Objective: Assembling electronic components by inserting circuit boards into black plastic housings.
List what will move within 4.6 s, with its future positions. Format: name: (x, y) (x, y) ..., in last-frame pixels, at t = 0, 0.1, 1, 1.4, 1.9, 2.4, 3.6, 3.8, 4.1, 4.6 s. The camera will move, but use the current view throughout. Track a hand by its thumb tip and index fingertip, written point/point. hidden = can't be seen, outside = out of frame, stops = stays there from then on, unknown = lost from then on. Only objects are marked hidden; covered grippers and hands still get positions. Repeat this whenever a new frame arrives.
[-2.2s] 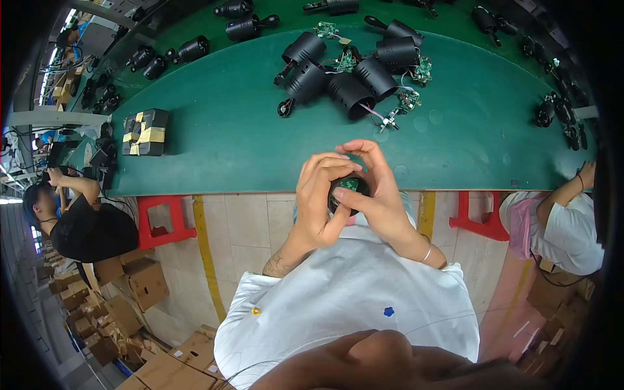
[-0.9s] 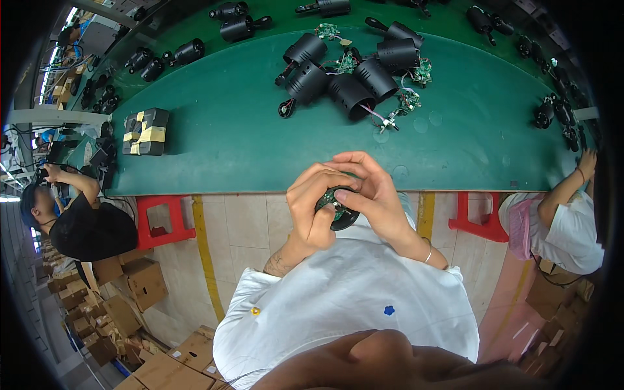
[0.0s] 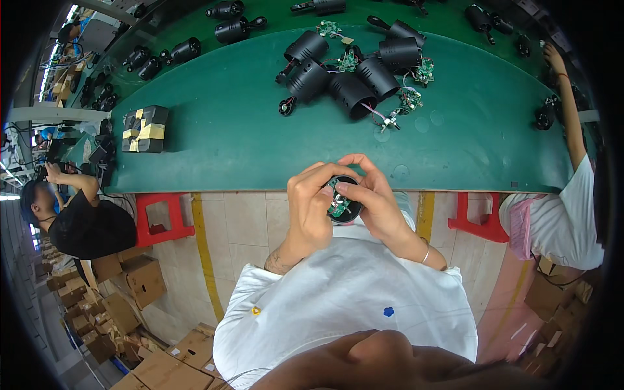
black cylindrical housing with circuit board: (341, 199) (342, 199) (342, 201) (339, 193) (345, 196) (345, 200) (348, 201) (348, 201) (346, 202) (357, 204)
left hand: (338, 197)/(355, 181) (338, 196)/(354, 183) (336, 193)/(357, 184) (326, 178)/(357, 175) (341, 198)/(359, 177) (354, 213)/(356, 179) (354, 212)/(355, 178) (354, 212)/(354, 173) (344, 220)/(356, 175) (364, 222)/(367, 180)
right hand: (340, 189)/(338, 162) (339, 188)/(341, 163) (342, 189)/(349, 167) (347, 184)/(348, 165) (340, 198)/(338, 160) (330, 213)/(331, 160) (331, 218)/(331, 163) (332, 216)/(330, 160) (334, 218)/(330, 158) (341, 219)/(334, 160)

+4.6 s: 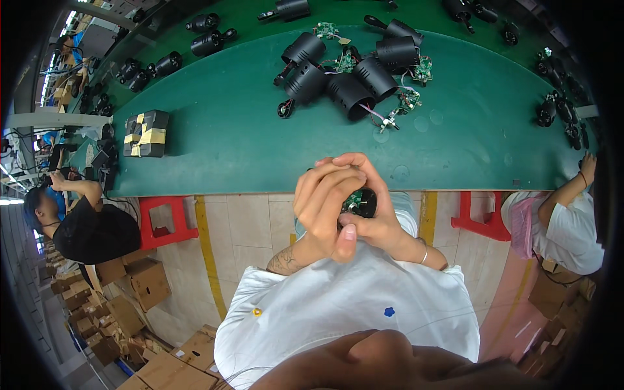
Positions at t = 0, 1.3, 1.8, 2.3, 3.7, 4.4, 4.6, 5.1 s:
black cylindrical housing with circuit board: (358, 205) (355, 194) (374, 181) (355, 164) (396, 2) stops
black cylindrical housing with circuit board: hidden outside outside outside outside (246, 69) (250, 80) (250, 80)
left hand: (362, 225)/(365, 182) (359, 208)/(356, 177) (370, 200)/(366, 171) (359, 168)/(352, 141) outside (187, 288)/(133, 238) (168, 288)/(122, 251) unknown
right hand: (339, 221)/(332, 163) (340, 214)/(329, 160) (345, 203)/(329, 154) (338, 174)/(330, 130) outside (266, 78)/(246, 46) (257, 38)/(260, 20) outside

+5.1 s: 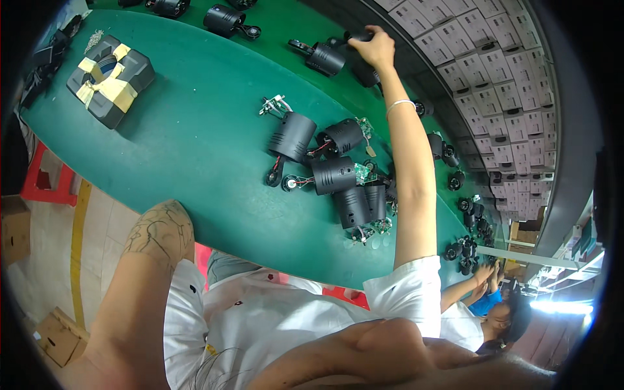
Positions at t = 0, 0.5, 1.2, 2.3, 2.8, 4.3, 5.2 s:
black cylindrical housing with circuit board: (359, 41) (464, 198) (406, 230) stops
black cylindrical housing with circuit board: (435, 149) (435, 149) (435, 149) (430, 143) (408, 240) (351, 319) (344, 310)
right hand: (349, 43)/(366, 33) (458, 223)/(496, 180) (396, 191)/(423, 171) (421, 160)/(421, 155) (380, 262)/(387, 257) (338, 276)/(340, 264) (358, 265)/(355, 267)

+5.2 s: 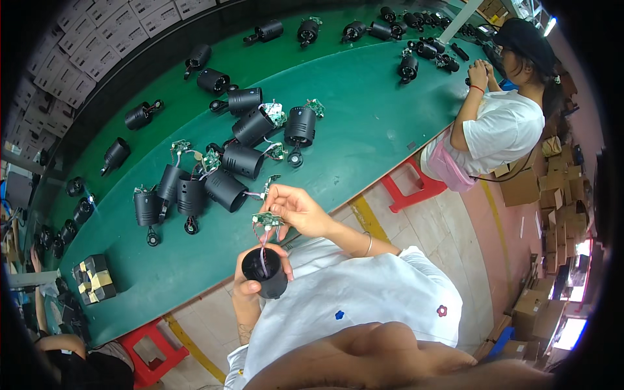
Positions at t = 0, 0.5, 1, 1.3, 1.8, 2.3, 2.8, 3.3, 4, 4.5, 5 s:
black cylindrical housing with circuit board: (264, 271) (271, 261) (285, 268) (279, 264) (279, 277) (268, 265) (268, 267) (270, 272) (279, 259) (269, 253) (272, 245)
left hand: (258, 284)/(276, 244) (288, 272)/(260, 237) (297, 285)/(290, 254) (300, 275)/(290, 241) (295, 294)/(288, 256) (290, 275)/(266, 236) (279, 278)/(271, 230) (250, 281)/(281, 234) (300, 270)/(275, 231) (291, 268)/(264, 232) (299, 246)/(267, 225)
right hand: (267, 214)/(273, 216) (271, 209)/(274, 206) (280, 228)/(293, 225) (269, 213)/(278, 216) (280, 218)/(277, 226) (272, 219)/(282, 228) (303, 187)/(311, 192) (286, 228)/(284, 220) (282, 237)/(280, 237) (288, 221)/(287, 219) (281, 236)/(274, 238)

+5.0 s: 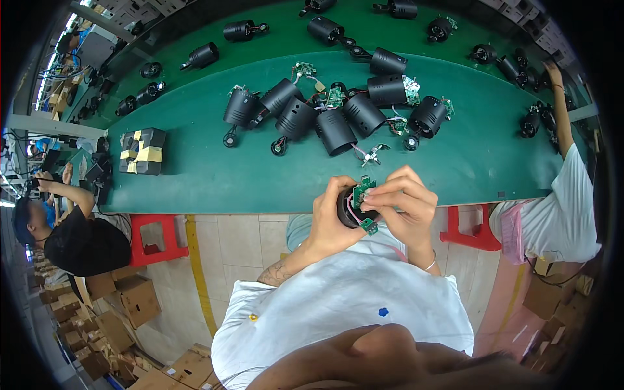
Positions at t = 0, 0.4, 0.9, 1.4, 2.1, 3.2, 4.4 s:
left hand: (375, 221)/(359, 185) (368, 205)/(352, 182) (363, 201)/(351, 184) (360, 203)/(352, 184) (360, 206)/(345, 165) (371, 213)/(348, 175) (358, 202)/(342, 187)
right hand: (370, 203)/(366, 202) (364, 215)/(357, 215) (359, 216)/(349, 214) (353, 212)/(348, 205) (349, 215)/(351, 191) (357, 214)/(363, 203) (334, 217)/(342, 165)

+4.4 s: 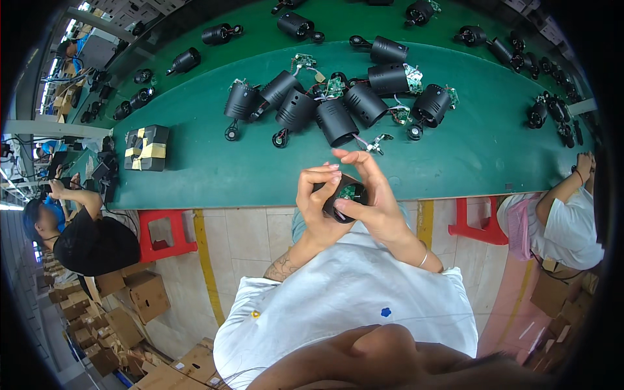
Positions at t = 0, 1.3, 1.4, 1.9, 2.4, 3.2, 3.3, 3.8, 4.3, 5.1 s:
black cylindrical housing with circuit board: (345, 199) (371, 190) (395, 160) (408, 23) (401, 27) stops
black cylindrical housing with circuit board: (419, 12) (419, 12) (419, 12) (419, 12) (419, 12) outside (309, 13) (337, 206) (346, 235) (353, 235)
left hand: (359, 194)/(342, 179) (379, 222)/(381, 174) (374, 238)/(392, 182) (297, 203)/(300, 157) (343, 245)/(453, 261) (262, 261)/(342, 285) (280, 244)/(358, 274) (352, 236)/(341, 170) (349, 268)/(360, 211) (352, 256)/(367, 218)
right hand: (334, 209)/(342, 156) (372, 210)/(370, 164) (401, 181)/(399, 132) (434, 23)/(436, 9) (418, 5)/outside outside (386, 17)/outside (363, 219)/(358, 186) (374, 184)/(369, 169) (386, 190)/(401, 196)

